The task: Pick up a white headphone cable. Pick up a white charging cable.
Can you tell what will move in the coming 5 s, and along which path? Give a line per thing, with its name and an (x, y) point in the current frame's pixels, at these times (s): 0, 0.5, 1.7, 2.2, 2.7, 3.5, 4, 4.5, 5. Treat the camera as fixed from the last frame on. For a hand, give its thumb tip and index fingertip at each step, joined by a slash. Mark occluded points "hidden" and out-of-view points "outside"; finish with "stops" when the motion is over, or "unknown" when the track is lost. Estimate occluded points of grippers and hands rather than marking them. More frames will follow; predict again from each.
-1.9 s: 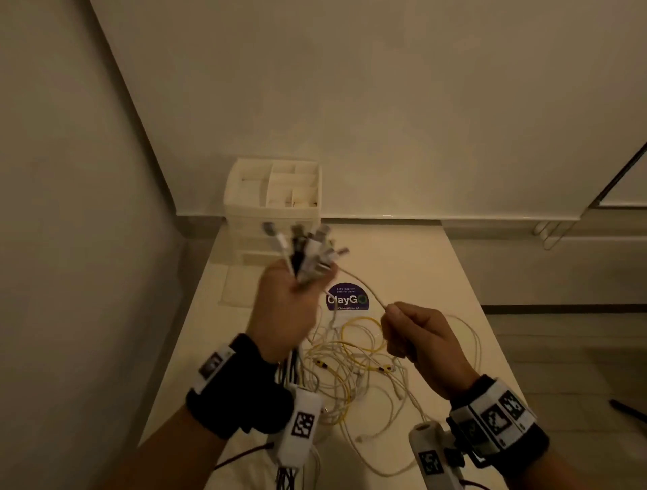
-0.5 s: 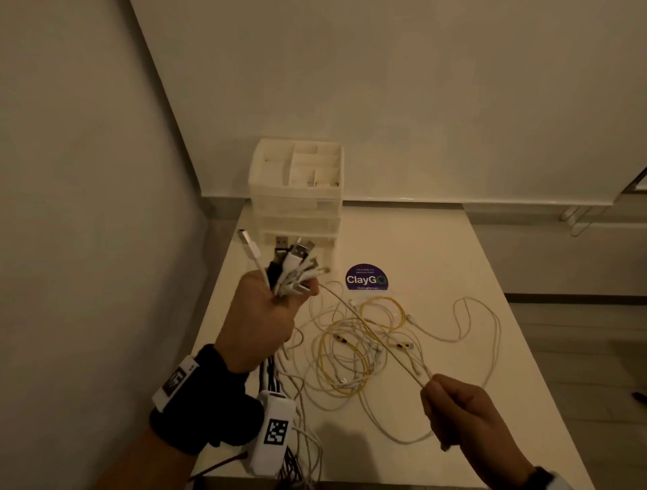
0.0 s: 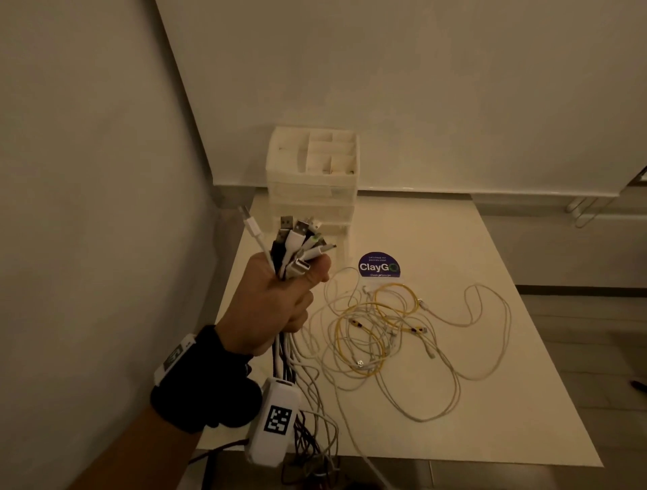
bundle of USB cables: (293, 258) (304, 276) (336, 284) (364, 301) (350, 290) (393, 254) (368, 256) (360, 248) (307, 205)
white cable: (412, 389) (353, 446) hidden hidden hidden hidden hidden hidden hidden
white charging cable: (501, 301) (501, 301) (501, 301) (501, 301) (507, 302) (437, 269) (388, 282) (376, 296) (420, 312)
left hand: (324, 256)/(319, 281) (338, 274)/(332, 303) (413, 293)/(358, 309) (420, 316)/(373, 324) (388, 290)/(365, 311) (401, 247)/(409, 270) (384, 265)/(393, 272) (373, 245)/(381, 264) (343, 215)/(327, 230)

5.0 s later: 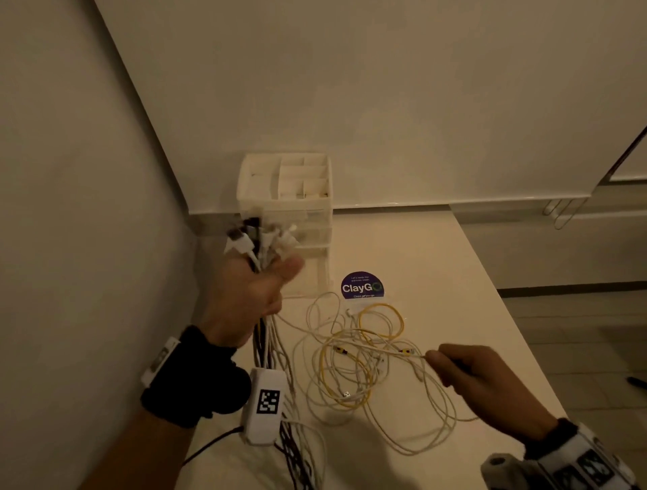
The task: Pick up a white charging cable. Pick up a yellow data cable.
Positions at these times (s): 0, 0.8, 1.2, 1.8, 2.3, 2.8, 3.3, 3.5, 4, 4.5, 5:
bundle of USB cables: (260, 248) (242, 249) (296, 263) (300, 262) (214, 259) (203, 273) (243, 293) (270, 317) (234, 307) (278, 319) (293, 303)
white charging cable: (389, 352) (446, 288) (449, 294) (431, 294) (370, 362) outside outside hidden hidden hidden hidden
left hand: (300, 254)/(282, 273) (265, 243)/(284, 255) (334, 262)/(332, 251) (334, 262)/(329, 264) (249, 252)/(234, 272) (250, 272)/(231, 292) (287, 298)/(271, 313) (312, 327)/(296, 350) (290, 327)/(249, 355) (330, 319)/(296, 340) (341, 301)/(313, 321)
right hand: (432, 351)/(451, 386) (439, 310)/(445, 347) (441, 292)/(461, 325) (423, 303)/(422, 337) (429, 382)/(440, 416) unknown

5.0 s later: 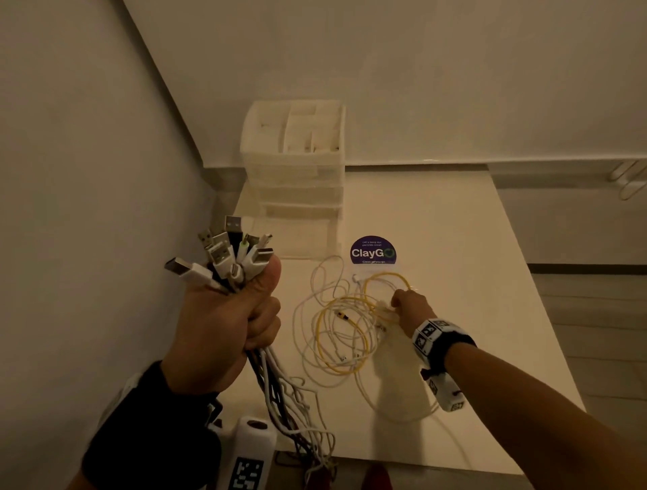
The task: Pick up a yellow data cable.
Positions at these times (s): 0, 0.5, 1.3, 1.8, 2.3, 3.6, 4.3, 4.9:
bundle of USB cables: (231, 268) (239, 256) (229, 242) (255, 225) (244, 237) (234, 216) (261, 232) (170, 183)
yellow data cable: (349, 325) (350, 320) (378, 320) hidden (26, 279) (138, 245) (240, 265) (243, 194)
left hand: (281, 269)/(263, 289) (286, 254)/(266, 280) (267, 234)/(262, 260) (283, 202)/(308, 227) (272, 224)/(277, 252) (266, 207)/(270, 227) (292, 242)/(291, 228) (202, 168)/(207, 193)
right hand: (403, 308)/(395, 304) (383, 316)/(374, 314) (405, 263)/(406, 263) (320, 266)/(311, 244) (280, 303)/(263, 277) (335, 253)/(327, 282) (349, 251)/(371, 276) (361, 251)/(361, 273)

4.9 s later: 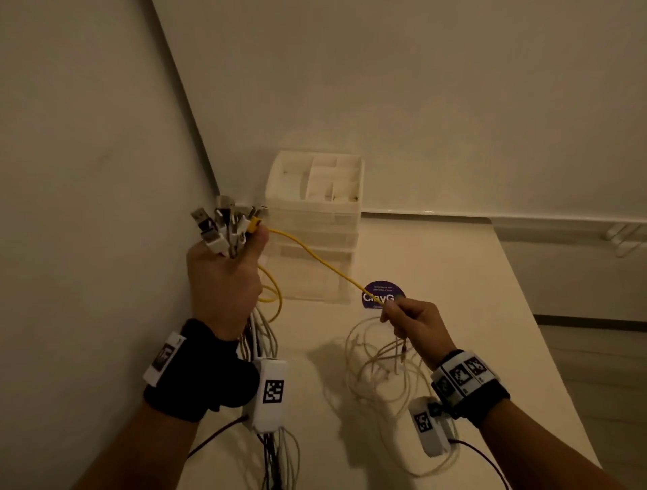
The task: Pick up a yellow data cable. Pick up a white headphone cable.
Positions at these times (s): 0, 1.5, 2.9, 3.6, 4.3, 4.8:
bundle of USB cables: (228, 234) (240, 314) (279, 345) (306, 293) (299, 279) (320, 266)
yellow data cable: (323, 261) (271, 463) outside (367, 422) (345, 403) (351, 386)
white cable: (417, 474) (417, 474) (417, 474) (426, 473) (428, 427) (438, 316)
left hand: (257, 223)/(260, 244) (286, 325)/(258, 351) (355, 359)/(299, 367) (354, 279)/(315, 322) (341, 282)/(301, 307) (368, 283)/(327, 294)
right hand: (387, 302)/(385, 322) outside/(429, 481) outside/(351, 470) (450, 423)/(435, 407) (467, 450)/(449, 428) (447, 268)/(441, 265)

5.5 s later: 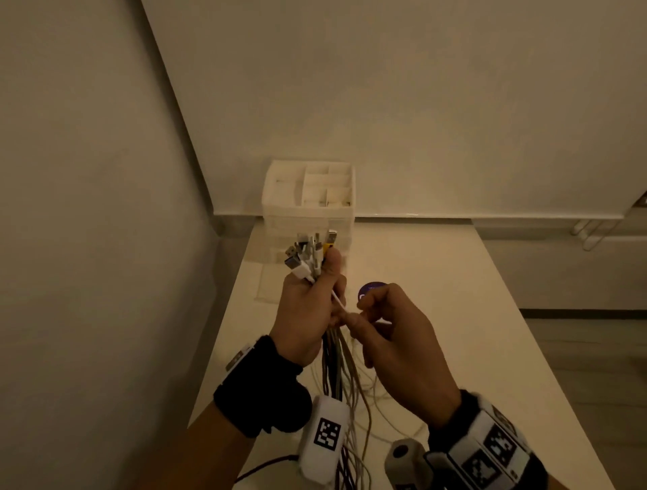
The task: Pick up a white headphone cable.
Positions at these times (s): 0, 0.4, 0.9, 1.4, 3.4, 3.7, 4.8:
bundle of USB cables: (311, 263) (221, 236) (344, 298) (243, 246) (290, 318) (313, 325) (260, 280)
yellow data cable: (359, 389) (289, 359) (321, 394) (288, 343) (304, 457) (308, 451) (324, 426)
white cable: (344, 308) (360, 342) (373, 345) (389, 314) outside hidden hidden
left hand: (335, 249)/(338, 279) (249, 222)/(246, 261) (368, 305)/(371, 306) (274, 236)/(271, 247) (324, 326)/(327, 351) (349, 344)/(355, 372) (305, 273)/(318, 299)
right hand: (347, 315)/(357, 313) (399, 338)/(406, 365) (373, 292)/(375, 319) (423, 336)/(448, 369) outside/(457, 468) (259, 464)/(276, 465) (391, 486)/(358, 457)

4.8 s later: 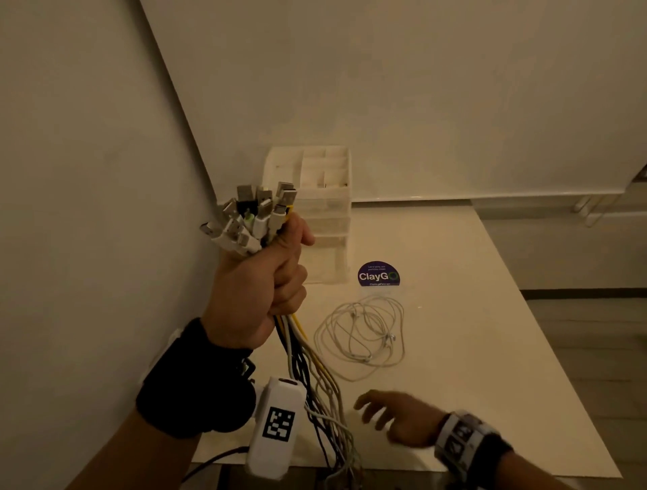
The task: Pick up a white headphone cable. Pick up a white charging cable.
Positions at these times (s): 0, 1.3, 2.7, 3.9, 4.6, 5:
bundle of USB cables: (253, 227) (295, 218) (317, 216) (237, 162) (369, 231) (299, 194)
yellow data cable: (311, 349) (341, 309) (340, 313) (322, 258) (364, 307) (341, 282)
white charging cable: (361, 335) (379, 293) (382, 270) (376, 266) (408, 250) (391, 228)
left hand: (291, 220)/(305, 245) (327, 207)/(334, 229) (346, 224)/(356, 213) (265, 141)/(268, 179) (392, 239)/(399, 237) (334, 193)/(327, 211)
right hand: (387, 435)/(356, 412) (399, 291)/(393, 292) (397, 234)/(384, 234) (382, 293)/(386, 320) (412, 218)/(407, 257) (384, 263)/(389, 285)

